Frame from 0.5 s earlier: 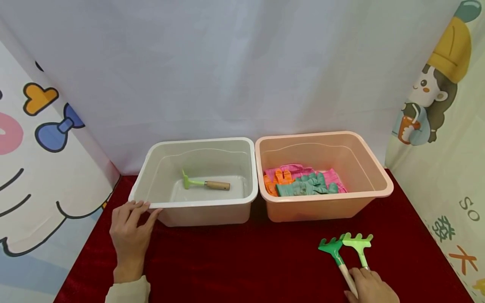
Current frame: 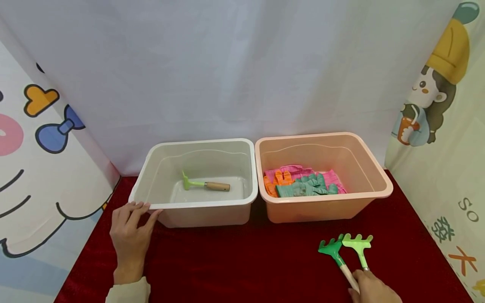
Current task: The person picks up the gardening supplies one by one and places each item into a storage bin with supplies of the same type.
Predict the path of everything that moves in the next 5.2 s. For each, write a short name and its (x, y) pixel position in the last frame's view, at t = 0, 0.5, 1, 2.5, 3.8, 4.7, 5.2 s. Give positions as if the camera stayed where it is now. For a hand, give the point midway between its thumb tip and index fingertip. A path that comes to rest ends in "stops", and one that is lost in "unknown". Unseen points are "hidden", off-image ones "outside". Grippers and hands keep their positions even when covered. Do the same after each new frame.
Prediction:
dark green hand rake with pale wooden handle: (342, 266) (341, 265) (327, 263) (282, 235) (255, 194) (239, 184) (229, 178)

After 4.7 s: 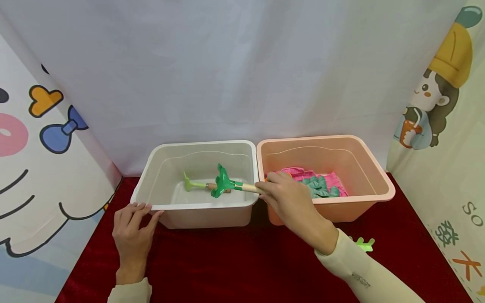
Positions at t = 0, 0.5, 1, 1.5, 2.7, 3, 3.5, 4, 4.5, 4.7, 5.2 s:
dark green hand rake with pale wooden handle: (240, 186) (231, 179) (220, 170) (211, 163) (205, 164) (206, 166) (205, 169) (206, 170) (207, 171) (207, 171) (223, 183)
right hand: (253, 190) (244, 182) (234, 175) (225, 167) (219, 162) (217, 162) (211, 164) (208, 166) (210, 165) (210, 164) (217, 158)

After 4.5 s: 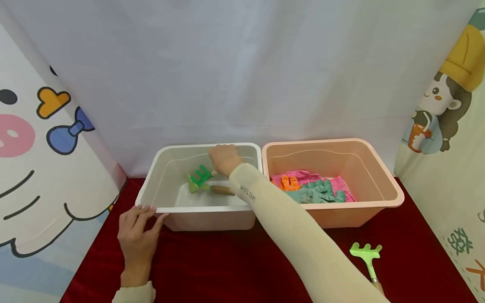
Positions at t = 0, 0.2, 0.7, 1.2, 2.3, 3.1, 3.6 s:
dark green hand rake with pale wooden handle: (211, 173) (212, 174) (228, 186) stops
right hand: (215, 167) (214, 166) (222, 160) (239, 154) (300, 171) (336, 199) (353, 225)

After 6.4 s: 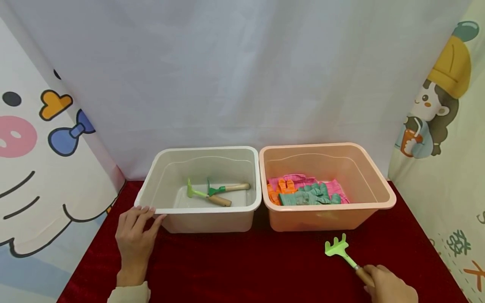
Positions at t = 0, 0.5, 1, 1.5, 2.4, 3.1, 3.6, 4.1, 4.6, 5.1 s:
light green hand rake with brown wooden handle: (354, 265) (342, 260) (328, 256) (313, 255) (284, 245) (272, 234) (265, 221) (256, 209) (247, 196) (234, 185)
right hand: (353, 278) (341, 269) (327, 264) (314, 259) (288, 248) (278, 234) (271, 222) (262, 212) (254, 200) (243, 188)

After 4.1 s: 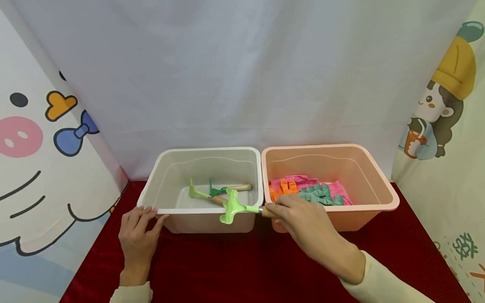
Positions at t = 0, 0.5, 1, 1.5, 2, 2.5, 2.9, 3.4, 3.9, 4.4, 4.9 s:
light green hand rake with brown wooden handle: (258, 210) (248, 196) (236, 185) (231, 179) (221, 171) (212, 168) (207, 168) (208, 167) (211, 170) (213, 172) (214, 173)
right hand: (263, 213) (256, 200) (245, 189) (239, 182) (227, 176) (221, 171) (212, 170) (215, 170) (217, 170) stops

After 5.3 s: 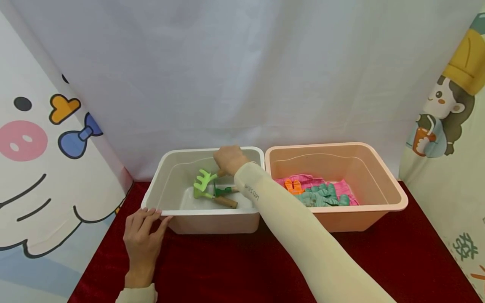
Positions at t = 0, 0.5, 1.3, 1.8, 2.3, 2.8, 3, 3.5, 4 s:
light green hand rake with brown wooden handle: (217, 175) (214, 177) (225, 188) stops
right hand: (220, 172) (218, 171) (225, 159) (235, 159) (256, 161) (277, 163) (288, 164) (309, 173) (336, 183)

